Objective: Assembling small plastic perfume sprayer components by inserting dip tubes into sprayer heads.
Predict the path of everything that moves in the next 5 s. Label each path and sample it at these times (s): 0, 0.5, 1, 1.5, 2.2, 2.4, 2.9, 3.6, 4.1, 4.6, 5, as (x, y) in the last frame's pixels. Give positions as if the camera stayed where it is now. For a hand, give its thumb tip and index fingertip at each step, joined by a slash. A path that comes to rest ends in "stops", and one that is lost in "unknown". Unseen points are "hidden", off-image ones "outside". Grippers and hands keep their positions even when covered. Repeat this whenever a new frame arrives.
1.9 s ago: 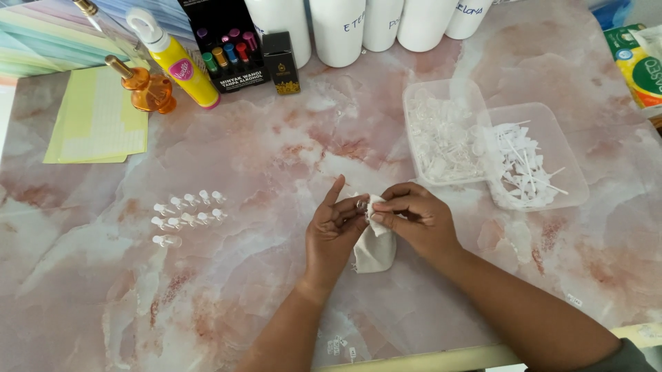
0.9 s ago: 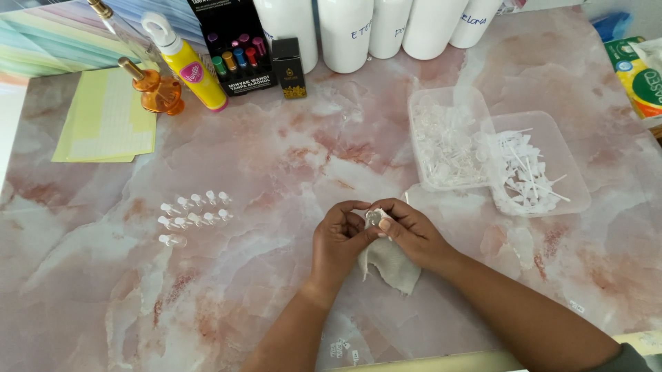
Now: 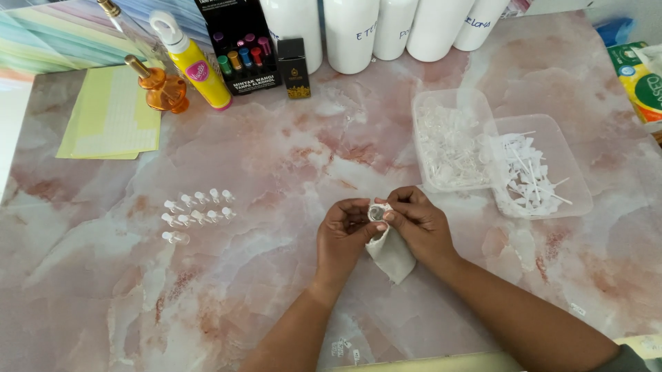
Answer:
off-white wiping cloth: (390, 250) (373, 236) (378, 238) (373, 233) stops
small clear perfume vial: (376, 213) (373, 203) (375, 205) (377, 206) (388, 196) (386, 201) (380, 207) stops
left hand: (389, 226)/(370, 201) (381, 217)/(369, 196) (385, 216)/(376, 200) (377, 210)/(371, 194) (368, 211)/(364, 186) (379, 215)/(353, 182) (381, 213)/(377, 201) (382, 215)/(375, 202) (378, 216)/(372, 195) (381, 213)/(375, 193) (378, 209)/(375, 192)
right hand: (386, 214)/(378, 203) (382, 213)/(382, 197) (387, 207)/(382, 196) (383, 211)/(379, 198) (391, 202)/(386, 190) (389, 206)/(386, 194) (389, 203)/(380, 197) (385, 212)/(382, 198) (382, 210)/(384, 195) (380, 205)/(381, 192) (383, 205)/(381, 199)

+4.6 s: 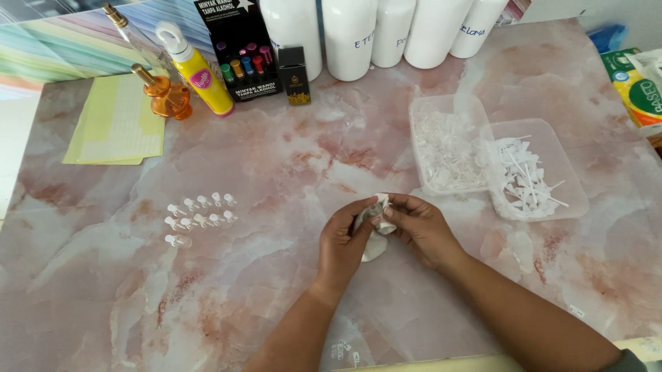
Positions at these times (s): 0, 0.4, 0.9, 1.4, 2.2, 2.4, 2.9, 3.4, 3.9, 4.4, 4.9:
small clear perfume vial: (371, 212) (372, 211) (374, 211) (376, 208) (369, 213) (365, 218) (366, 212) (370, 222) (365, 213) (352, 212) (370, 218)
left hand: (377, 219)/(372, 199) (374, 214)/(372, 198) (373, 218)/(370, 200) (370, 220)/(368, 204) (376, 220)/(371, 198) (379, 226)/(368, 202) (371, 223)/(358, 189) (372, 233)/(370, 198) (377, 229)/(355, 195) (369, 222)/(355, 202) (376, 233)/(369, 203)
right hand: (377, 210)/(378, 198) (380, 210)/(377, 204) (379, 220)/(382, 200) (380, 219)/(376, 201) (376, 217)/(381, 203) (374, 222)/(377, 210) (374, 221)/(375, 199) (379, 216)/(379, 213) (374, 215)/(371, 202) (402, 205)/(396, 200) (384, 225)/(387, 207)

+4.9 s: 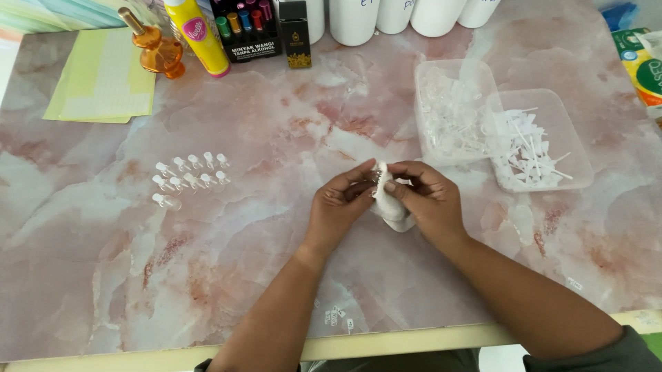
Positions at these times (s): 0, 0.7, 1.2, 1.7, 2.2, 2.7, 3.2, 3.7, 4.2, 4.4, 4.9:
off-white wiping cloth: (390, 203) (398, 206) (390, 202) (379, 196) (392, 207) (387, 198) (388, 210) (438, 218) (451, 207) stops
small clear perfume vial: (373, 178) (381, 189) (381, 190) (379, 207) (379, 186) (375, 187) (376, 186) (338, 170) (372, 182) (364, 181) (364, 179)
thin white dip tube: hidden hidden hidden hidden hidden hidden hidden (400, 179) (400, 179) (398, 168) (377, 172)
left hand: (379, 193)/(373, 163) (384, 200)/(375, 173) (372, 184)/(378, 182) (362, 180)/(374, 214) (365, 180)/(386, 182) (385, 200)/(373, 178) (379, 197)/(370, 179) (346, 179)/(339, 161) (374, 194)/(370, 174) (364, 188)/(362, 171) (362, 192)/(356, 163)
right hand: (388, 185)/(391, 167) (398, 196)/(396, 179) (397, 197)/(393, 186) (388, 203)/(383, 188) (385, 197)/(385, 173) (384, 190)/(387, 175) (390, 188)/(388, 171) (433, 189)/(425, 176) (387, 189)/(386, 163) (400, 183)/(400, 173) (394, 185)/(378, 176)

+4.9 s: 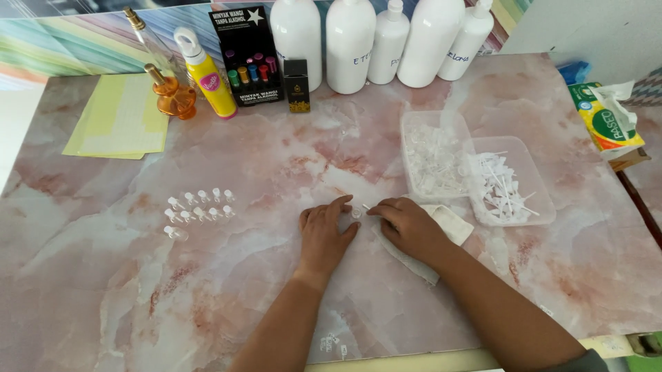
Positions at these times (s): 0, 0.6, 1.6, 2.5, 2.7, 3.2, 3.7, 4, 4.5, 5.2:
small white sprayer head: hidden hidden hidden hidden hidden (501, 180) (370, 202) (374, 204) (373, 206) (370, 212)
left hand: (355, 225)/(350, 199) (356, 230)/(348, 198) (403, 251)/(413, 242) (515, 169)/(498, 184) (525, 172)/(506, 181) (499, 187)/(494, 167) (372, 206)/(338, 172) (361, 228)/(344, 190) (360, 224)/(363, 207) (363, 229)/(362, 202)
right hand: (383, 220)/(369, 212) (378, 224)/(387, 223) (417, 249)/(407, 232) (501, 203)/(495, 200) (503, 204)/(500, 202) (511, 182)/(516, 179) (371, 209)/(365, 195) (376, 209)/(375, 196) (373, 209)/(374, 199) (374, 214)/(374, 207)

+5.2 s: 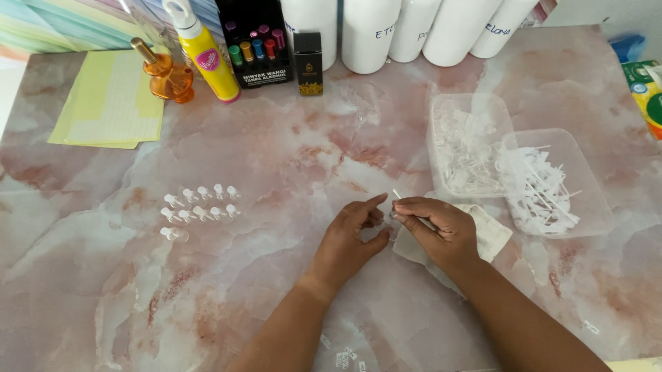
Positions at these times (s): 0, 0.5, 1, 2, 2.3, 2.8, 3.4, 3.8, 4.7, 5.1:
off-white wiping cloth: (460, 240) (460, 240) (460, 240) (460, 240) (460, 240) (460, 240) (460, 240) (445, 250) (410, 234) (404, 244)
small clear perfume vial: (381, 219) (387, 219) (386, 219) (387, 218) (389, 219) (390, 219) (395, 221) (364, 197) (383, 218) (381, 217)
small white sprayer head: (394, 213) (394, 213) (397, 215) (400, 212) (398, 214) (401, 209) (399, 217) (361, 185) (383, 210) (379, 205)
left hand: (385, 231)/(384, 200) (387, 230)/(382, 210) (387, 228)/(383, 209) (387, 227)/(383, 209) (390, 227)/(386, 208) (389, 228)/(383, 208) (395, 233)/(388, 212) (368, 208)/(348, 175) (391, 227)/(385, 193) (383, 220)/(376, 185)
right hand: (398, 216)/(400, 208) (403, 214)/(398, 207) (406, 215)/(400, 208) (409, 215)/(405, 194) (407, 214)/(403, 206) (410, 214)/(403, 198) (398, 222)/(400, 210) (410, 261)/(412, 237) (394, 221)/(392, 209) (397, 221)/(388, 209)

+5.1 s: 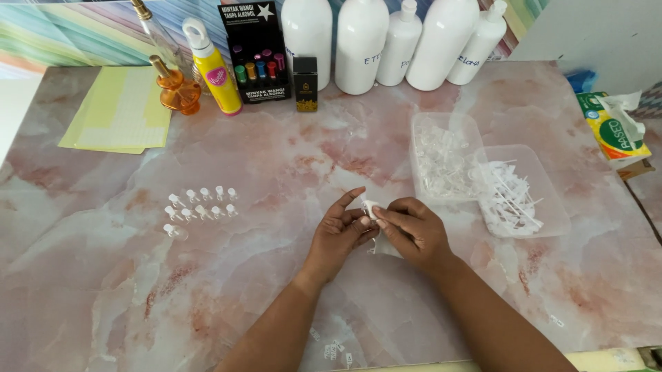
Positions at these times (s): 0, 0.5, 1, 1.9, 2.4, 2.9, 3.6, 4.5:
off-white wiping cloth: (387, 232) (397, 236) (414, 232) stops
small clear perfume vial: (368, 216) (379, 215) (375, 224) (393, 203) (375, 214) (364, 209) (246, 223) (185, 238)
small white sprayer head: (366, 206) (377, 205) (384, 203) (398, 199) (376, 208) (369, 202) (243, 215) (182, 232)
left hand: (370, 219)/(364, 189) (377, 225)/(374, 195) (378, 231)/(380, 206) (372, 225)/(368, 196) (373, 225)/(368, 195) (367, 220)/(359, 197) (256, 233)/(236, 213) (190, 252)/(162, 246)
right hand: (382, 218)/(374, 207) (390, 211)/(387, 204) (385, 214)/(385, 192) (392, 207)/(414, 177) (381, 210)/(376, 197) (366, 220)/(371, 192) (252, 226)/(246, 207) (184, 246)/(172, 224)

